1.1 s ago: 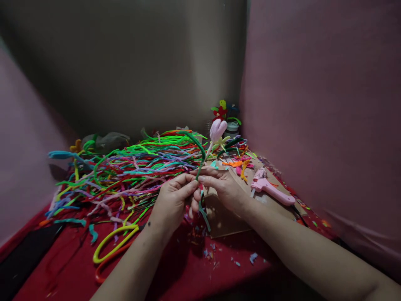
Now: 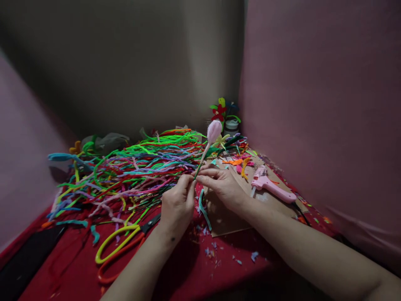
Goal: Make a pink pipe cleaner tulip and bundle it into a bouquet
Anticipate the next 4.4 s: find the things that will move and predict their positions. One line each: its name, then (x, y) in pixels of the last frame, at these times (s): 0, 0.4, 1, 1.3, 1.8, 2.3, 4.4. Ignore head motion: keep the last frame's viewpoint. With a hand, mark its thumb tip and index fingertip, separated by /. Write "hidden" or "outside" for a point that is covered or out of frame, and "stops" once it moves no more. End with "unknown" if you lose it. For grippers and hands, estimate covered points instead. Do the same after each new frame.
pink pipe cleaner tulip: (212, 138) (209, 138) (216, 139) (214, 136) (215, 135) (214, 137) (213, 169)
scissors with yellow and orange handles: (129, 241) (129, 241) (129, 241) (129, 241) (129, 241) (129, 241) (160, 245)
left hand: (196, 184)/(197, 186) (199, 181)/(196, 187) (198, 185)/(200, 186) (201, 183)/(201, 186) (199, 183)/(200, 190) (205, 186)/(202, 192) (176, 258)/(171, 260)
right hand: (198, 178)/(194, 177) (199, 178)/(197, 182) (199, 176)/(197, 181) (199, 176)/(194, 177) (200, 180)/(197, 178) (198, 178)/(201, 181) (211, 187)/(204, 187)

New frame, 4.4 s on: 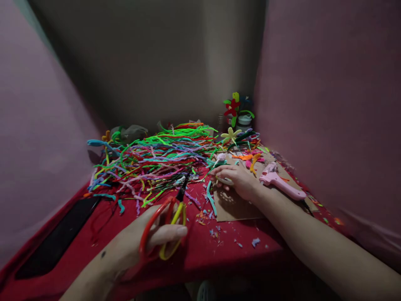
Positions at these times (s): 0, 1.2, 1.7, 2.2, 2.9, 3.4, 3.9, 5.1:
pink pipe cleaner tulip: (221, 159) (221, 159) (221, 159) (221, 159) (221, 159) (221, 161) (222, 159) (224, 145)
scissors with yellow and orange handles: (172, 216) (198, 207) (190, 218) (171, 217) (147, 215) stops
yellow tape roll: (227, 181) (226, 180) (227, 180) (225, 180) (225, 184) (216, 183) (216, 179) (235, 198)
left hand: (185, 229)/(180, 231) (214, 217)/(204, 222) (194, 236)/(190, 237) unknown
right hand: (218, 177)/(212, 176) (218, 177)/(214, 180) (219, 176)/(214, 180) (220, 177)/(212, 181) (218, 182)/(210, 181) (215, 187)/(207, 183) (216, 190)/(210, 172) (209, 173)/(210, 178)

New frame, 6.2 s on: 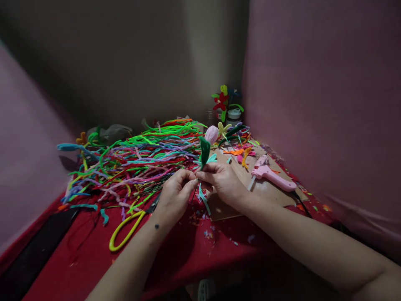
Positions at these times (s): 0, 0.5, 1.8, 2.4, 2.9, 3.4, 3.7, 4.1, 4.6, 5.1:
pink pipe cleaner tulip: (209, 141) (207, 141) (199, 127) (173, 121) (174, 120) (186, 122) (186, 121) (187, 119) (189, 117) (182, 120)
yellow pipe cleaner flower: (224, 130) (224, 130) (224, 130) (215, 95) (198, 121) (202, 126) (202, 128) (204, 129) (202, 130) (195, 133)
left hand: (199, 180)/(195, 184) (202, 182)/(201, 187) (203, 161)/(206, 167) (194, 161)/(196, 163) (197, 162)/(197, 169) (199, 166)/(202, 165) (200, 164)/(202, 167) (202, 165)/(202, 170) unknown
right hand: (196, 174)/(202, 180) (196, 177)/(197, 181) (224, 144)/(226, 140) (213, 133)/(214, 140) (198, 159)/(201, 165) (200, 163)/(199, 169) (198, 165)/(198, 170) (197, 167)/(197, 172) (197, 170)/(194, 174) (195, 173)/(193, 177)

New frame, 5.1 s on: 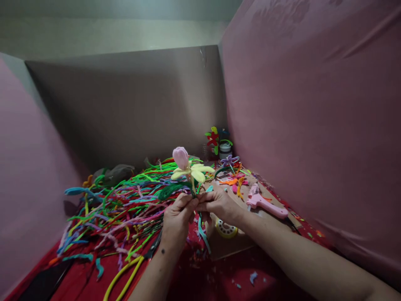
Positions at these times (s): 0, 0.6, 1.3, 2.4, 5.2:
pink pipe cleaner tulip: (182, 162) (182, 161) (173, 162) (166, 164) (192, 157)
yellow pipe cleaner flower: (193, 172) (194, 172) (186, 171) (177, 170) (192, 170)
lavender pipe cleaner flower: (230, 161) (230, 161) (228, 163) (207, 169) (210, 170)
left hand: (197, 201)/(194, 210) (201, 203)/(199, 208) (195, 197)/(197, 200) (192, 197)/(195, 198) (203, 203)/(204, 208)
right hand: (194, 208)/(193, 212) (197, 206)/(196, 212) (227, 170)/(231, 167) (199, 189)/(205, 198) unknown

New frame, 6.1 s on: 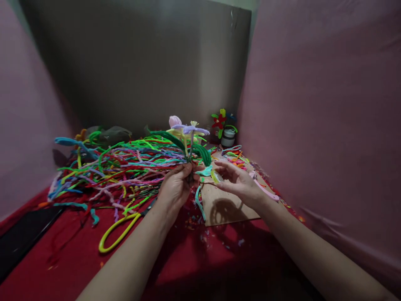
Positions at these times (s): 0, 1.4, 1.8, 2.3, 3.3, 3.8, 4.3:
pink pipe cleaner tulip: (175, 124) (168, 126) (168, 127) (172, 126) (186, 129) (204, 132) (213, 132)
yellow pipe cleaner flower: (179, 135) (174, 135) (175, 137) (178, 137) (192, 142) (200, 144) (205, 144)
lavender pipe cleaner flower: (191, 131) (185, 130) (184, 130) (188, 131) (203, 138) (219, 145) (226, 149)
yellow tape roll: (216, 177) (210, 169) (213, 168) (207, 173) hidden hidden hidden
left hand: (194, 165)/(194, 168) (191, 163)/(190, 166) (190, 163)/(190, 165) (194, 165)/(193, 166) (203, 169)/(203, 173) (212, 173)/(210, 179) (213, 177)/(213, 185)
right hand: (217, 185)/(213, 165) (208, 178)/(205, 154) (211, 176)/(209, 153) (207, 182)/(205, 157) (209, 167)/(210, 173) (207, 171)/(207, 175) (209, 171)/(210, 178)

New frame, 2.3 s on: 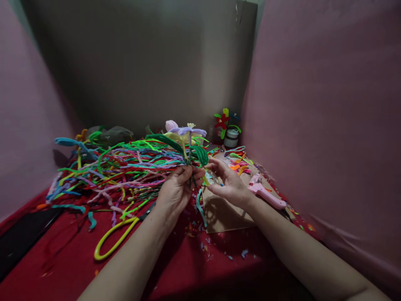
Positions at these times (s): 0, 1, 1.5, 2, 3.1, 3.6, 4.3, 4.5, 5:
pink pipe cleaner tulip: (172, 127) (187, 130) (206, 133) (215, 133) (222, 132) (230, 131) (236, 137) (235, 134) (230, 133)
yellow pipe cleaner flower: (179, 138) (193, 143) (201, 145) (207, 145) (202, 144) (234, 167) (223, 160) (219, 156) (220, 149)
lavender pipe cleaner flower: (189, 132) (205, 139) (222, 147) (229, 151) (223, 160) (223, 152) (222, 149) (219, 147) (210, 140)
left hand: (195, 168)/(194, 169) (204, 173)/(204, 176) (214, 178)/(212, 183) (216, 182)/(215, 190) (208, 182)/(205, 186) (213, 180)/(205, 193) (213, 181)/(215, 188) (212, 179)/(212, 189) (215, 180)/(211, 187)
right hand: (209, 187)/(207, 159) (211, 171)/(211, 177) (209, 175)/(209, 179) (211, 175)/(212, 182) (211, 183)/(206, 177) (212, 177)/(214, 191) (214, 172)/(218, 181) (215, 172)/(213, 176) (214, 174)/(210, 174)

